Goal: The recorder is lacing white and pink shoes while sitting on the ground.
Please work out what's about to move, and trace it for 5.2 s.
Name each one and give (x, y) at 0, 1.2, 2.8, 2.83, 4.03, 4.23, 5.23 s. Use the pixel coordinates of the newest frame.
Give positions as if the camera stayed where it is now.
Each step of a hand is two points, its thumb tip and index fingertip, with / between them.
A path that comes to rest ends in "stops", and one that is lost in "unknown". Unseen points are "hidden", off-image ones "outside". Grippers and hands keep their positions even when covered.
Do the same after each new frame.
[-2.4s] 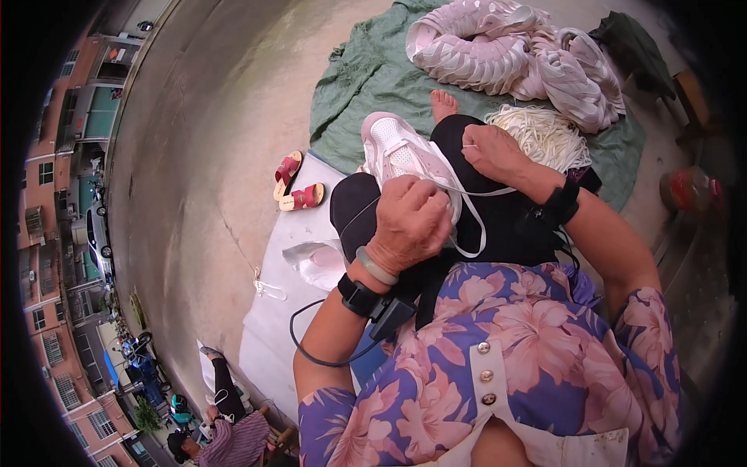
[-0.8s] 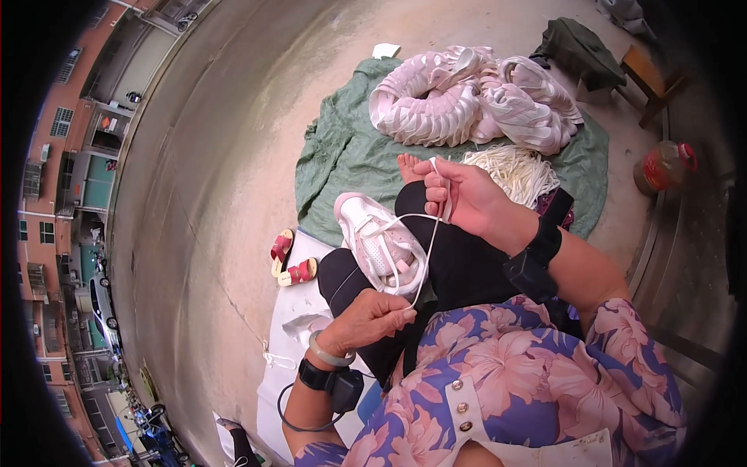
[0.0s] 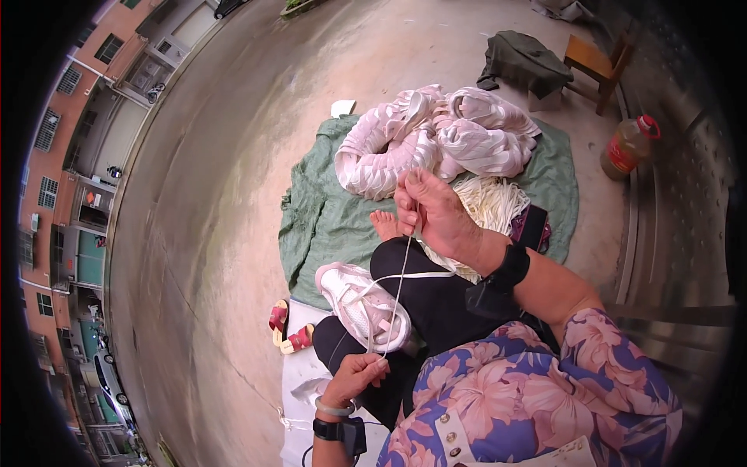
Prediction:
flat white shoelace: (403, 274) (407, 274) (453, 292) (452, 292) (375, 309) (368, 311) (356, 303)
left hand: (384, 362)/(387, 372) (384, 361)/(386, 373) (440, 356)/(438, 360) (444, 357)/(441, 361) (443, 334)/(431, 336) (445, 335)/(433, 335) (425, 343)/(413, 343)
right hand: (410, 174)/(401, 185) (415, 173)/(409, 189) (421, 177)/(426, 186) (411, 194)/(419, 200) (342, 268)/(349, 265) (350, 291)/(356, 289) (371, 316)/(368, 310)

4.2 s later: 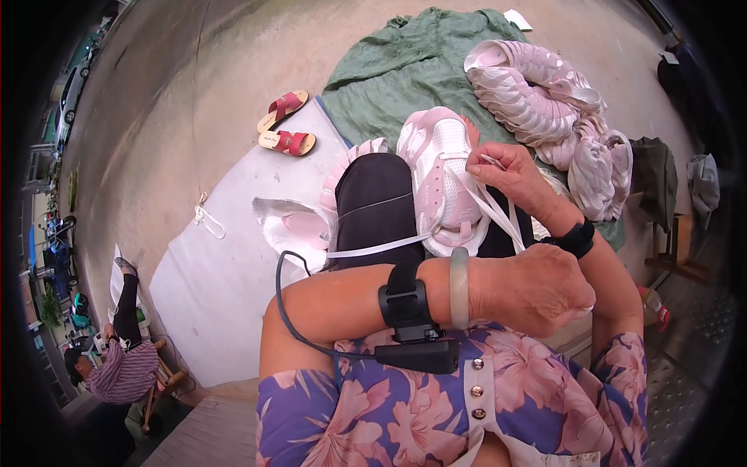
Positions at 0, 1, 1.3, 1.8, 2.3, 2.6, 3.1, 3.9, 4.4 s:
flat white shoelace: (493, 210) (505, 196) (497, 204) (447, 173) (452, 169) (453, 167) (461, 177) (445, 166) (453, 162)
left hand: (568, 317)/(557, 306) (574, 319)/(566, 309) (425, 257)/(414, 260) (280, 190)/(281, 214) (428, 175)/(414, 165) (442, 168)/(420, 172) (449, 159)/(437, 159) (272, 209)/(272, 207) (140, 239)/(146, 240)
right hand: (474, 166)/(473, 169) (477, 213)/(476, 203) (550, 232)/(553, 235) (554, 230)/(563, 227) (503, 193)/(511, 174) (465, 199)/(475, 174) (461, 198)/(473, 176) (585, 199)/(585, 191) (679, 224)/(678, 216)

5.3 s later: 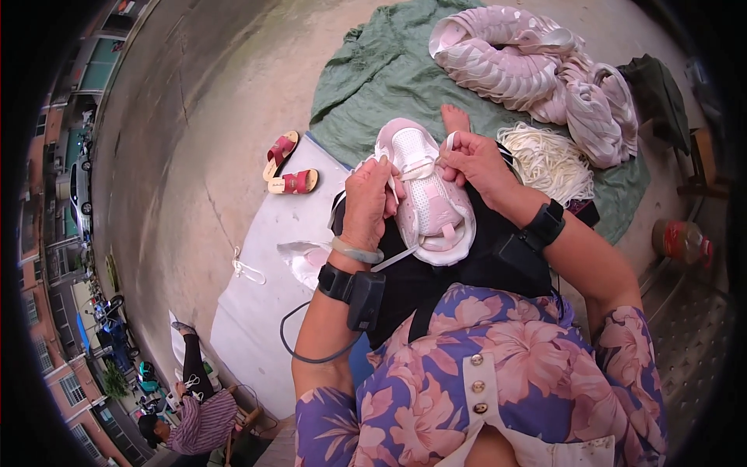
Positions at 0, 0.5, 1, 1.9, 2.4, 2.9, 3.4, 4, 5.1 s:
flat white shoelace: (418, 170) (418, 171) (416, 171) (420, 166) (419, 166) (417, 171) (400, 182) (428, 175) (425, 172)
left hand: (387, 159)/(396, 173) (382, 173)/(392, 182) (387, 176)/(388, 182) (395, 170)/(393, 164) (396, 173)/(390, 166) (421, 204)/(405, 178) (396, 201)/(397, 183) (393, 199)/(392, 175) (375, 157)/(390, 167)
right hand: (441, 157)/(441, 159) (445, 161)/(446, 165) (442, 169)/(447, 168) (446, 165)/(456, 160) (452, 164)/(455, 158) (430, 187)/(424, 184) (407, 189)/(413, 185) (502, 196)/(504, 198) (473, 195)/(467, 185)

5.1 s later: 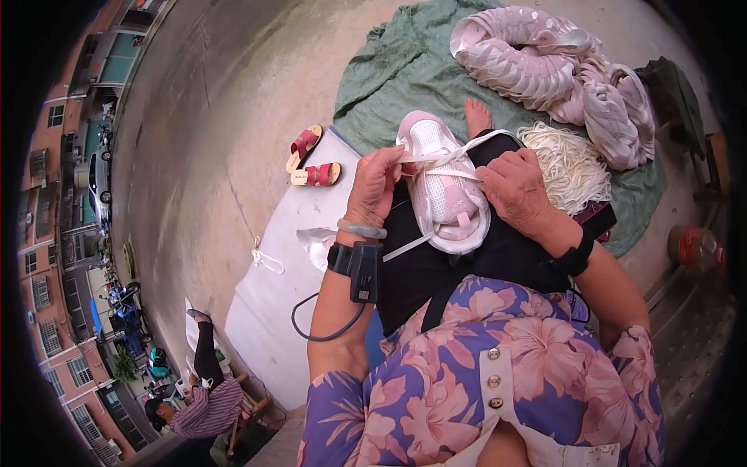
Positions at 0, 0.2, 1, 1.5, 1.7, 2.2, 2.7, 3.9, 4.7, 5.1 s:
flat white shoelace: (444, 162) (444, 162) (456, 159) (437, 160) (424, 164) (443, 155) (458, 156) (423, 175) (437, 166) (433, 171)
left hand: (396, 146)/(410, 157) (402, 139)/(416, 158) (439, 162)/(437, 156) (435, 195)/(416, 191) (425, 199)/(412, 195) (430, 182)/(423, 174) (449, 171)/(445, 170) (291, 280)/(287, 282) (426, 182)/(415, 184) (405, 183)/(397, 187)
right hand: (489, 188)/(484, 176) (506, 184)/(501, 180) (469, 183)/(471, 158) (454, 181)/(460, 171) (438, 180)/(439, 171) (458, 192)/(466, 167) (464, 185)/(467, 162) (468, 174)/(475, 139) (450, 166)/(466, 172) (450, 159)/(463, 161)

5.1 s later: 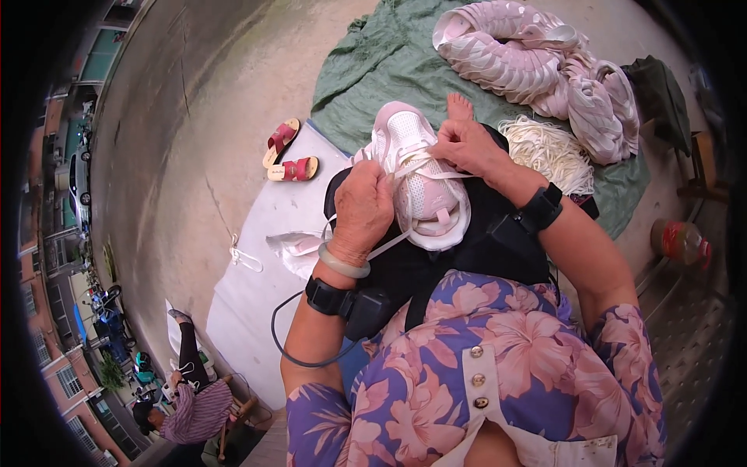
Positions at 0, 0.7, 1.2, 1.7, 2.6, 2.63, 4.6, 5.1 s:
flat white shoelace: (416, 163) (417, 164) (424, 161) (416, 164) (418, 161) (417, 161) (417, 157) (399, 165)
left hand: (386, 176)/(378, 180) (337, 217)/(337, 210) (223, 273)/(226, 279) (349, 225)/(358, 237) (384, 169)/(390, 179) (386, 170)/(390, 178) (421, 197)/(401, 165) (404, 188)/(405, 169)
right hand: (433, 152)/(446, 153) (499, 157)/(504, 154) (631, 151)/(630, 142) (510, 180)/(511, 191) (454, 151)/(453, 158) (454, 151)/(453, 157) (442, 176)/(443, 172) (418, 182)/(419, 180)

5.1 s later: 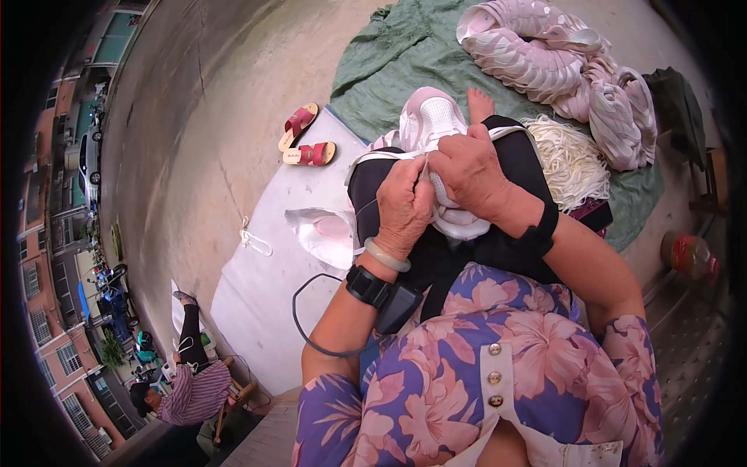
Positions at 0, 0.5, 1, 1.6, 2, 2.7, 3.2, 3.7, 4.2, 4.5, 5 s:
white and pink shoe upper: (441, 161) (452, 160) (449, 161) (458, 160) (495, 114) (449, 162) stops
flat white shoelace: (420, 153) (467, 157) (475, 156) (486, 151) (471, 140) (452, 144) stops
left hand: (425, 176)/(426, 157) (448, 172)/(448, 156) (461, 161)/(459, 160) (472, 144)/(468, 137) (599, 155)/(584, 168) (431, 170)/(431, 164) (438, 177)/(435, 169) (442, 175)/(438, 167) (447, 172)/(448, 162) (441, 171)/(442, 159) (443, 168)/(441, 159)
right hand: (439, 171)/(440, 169) (580, 219)/(581, 211) (477, 182)/(479, 154) (514, 156)/(509, 155) (619, 159)/(609, 140) (476, 185)/(478, 165) (478, 176)/(468, 159) (472, 176)/(468, 160) (475, 174)/(473, 162) (474, 173)/(469, 159) (470, 172)/(463, 156)

